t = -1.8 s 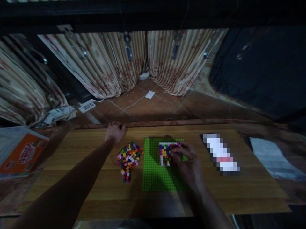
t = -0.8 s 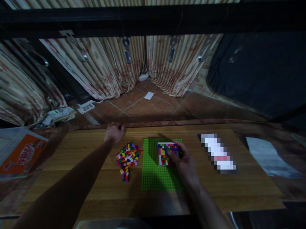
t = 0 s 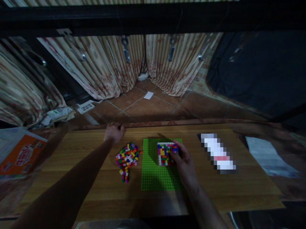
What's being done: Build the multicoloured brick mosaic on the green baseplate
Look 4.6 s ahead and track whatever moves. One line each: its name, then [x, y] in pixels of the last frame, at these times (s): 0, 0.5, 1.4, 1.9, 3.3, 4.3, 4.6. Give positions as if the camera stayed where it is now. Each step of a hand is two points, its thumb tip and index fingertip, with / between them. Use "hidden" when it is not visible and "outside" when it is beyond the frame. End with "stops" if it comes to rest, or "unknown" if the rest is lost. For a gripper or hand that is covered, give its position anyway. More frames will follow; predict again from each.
right hand: [171, 151]/[173, 141] [170, 151]/[173, 141] [169, 150]/[172, 142] [169, 150]/[171, 142] [175, 142]/[173, 142] [169, 157]/[170, 149] [136, 185]/[130, 186]

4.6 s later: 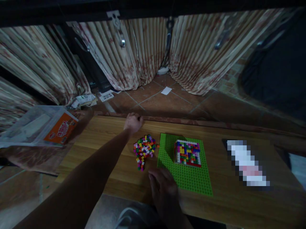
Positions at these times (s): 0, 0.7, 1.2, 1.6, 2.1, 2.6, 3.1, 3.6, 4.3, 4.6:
small magenta brick: hidden hidden [162, 175] [185, 163] [192, 161] [193, 162] [195, 160] [193, 153] [195, 150] hidden
right hand: [153, 174]/[146, 174] [145, 168]/[143, 169] [165, 177]/[160, 176] [189, 172]/[183, 166] [196, 169]/[192, 164] [197, 169]/[192, 164] [197, 165]/[195, 161] [195, 156]/[192, 154] [196, 154]/[194, 152] [199, 153]/[199, 150]

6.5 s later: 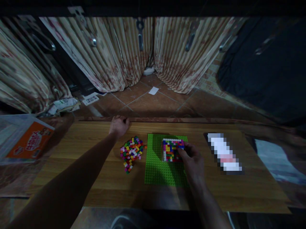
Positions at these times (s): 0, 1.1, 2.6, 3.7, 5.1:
small pink brick: hidden hidden hidden [140, 158] [179, 156]
right hand: [178, 147]/[180, 144] [138, 178]/[131, 178] [132, 167]/[130, 168] [146, 163]/[139, 158] [183, 163]/[178, 158]

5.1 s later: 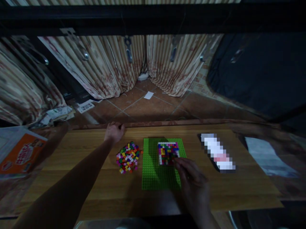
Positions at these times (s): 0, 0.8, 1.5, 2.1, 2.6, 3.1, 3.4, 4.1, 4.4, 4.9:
small orange brick: [142, 152] [142, 152] [142, 152] [142, 152] [142, 152] [148, 155] [154, 157] [167, 162] [185, 157] [177, 152]
small pink brick: [174, 159] [173, 149] [175, 150] hidden hidden hidden hidden hidden hidden hidden
right hand: [178, 166]/[173, 162] [175, 152]/[173, 150] [177, 150]/[176, 149] [177, 150]/[179, 148] [148, 172]/[138, 167] [146, 159]/[140, 147] [146, 159]/[138, 153] [173, 172]/[166, 168] [187, 159]/[185, 158] [178, 153]/[177, 153]

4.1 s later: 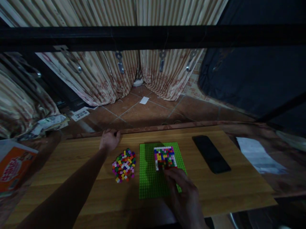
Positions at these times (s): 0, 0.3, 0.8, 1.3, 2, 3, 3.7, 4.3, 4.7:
small orange brick: [163, 167] [181, 161] [173, 156] [173, 155] hidden hidden hidden hidden hidden
small purple brick: hidden hidden hidden hidden hidden hidden [132, 180] [171, 169] [177, 157]
right hand: [170, 177]/[162, 173] [183, 163]/[181, 162] [174, 157]/[174, 158] [175, 157]/[173, 155] [173, 154]/[175, 154] [138, 186]/[133, 184] [136, 178]/[132, 182] [174, 176]/[170, 172] [180, 161]/[176, 159]

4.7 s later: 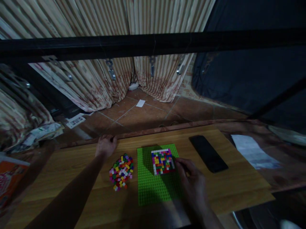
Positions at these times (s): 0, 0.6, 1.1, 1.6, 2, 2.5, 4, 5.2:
right hand: [178, 163]/[174, 162] [173, 159]/[171, 158] [172, 158]/[171, 158] [174, 158]/[173, 157] [173, 157]/[173, 157] [172, 156]/[172, 156] [166, 148]/[166, 147] [144, 142]/[151, 133]

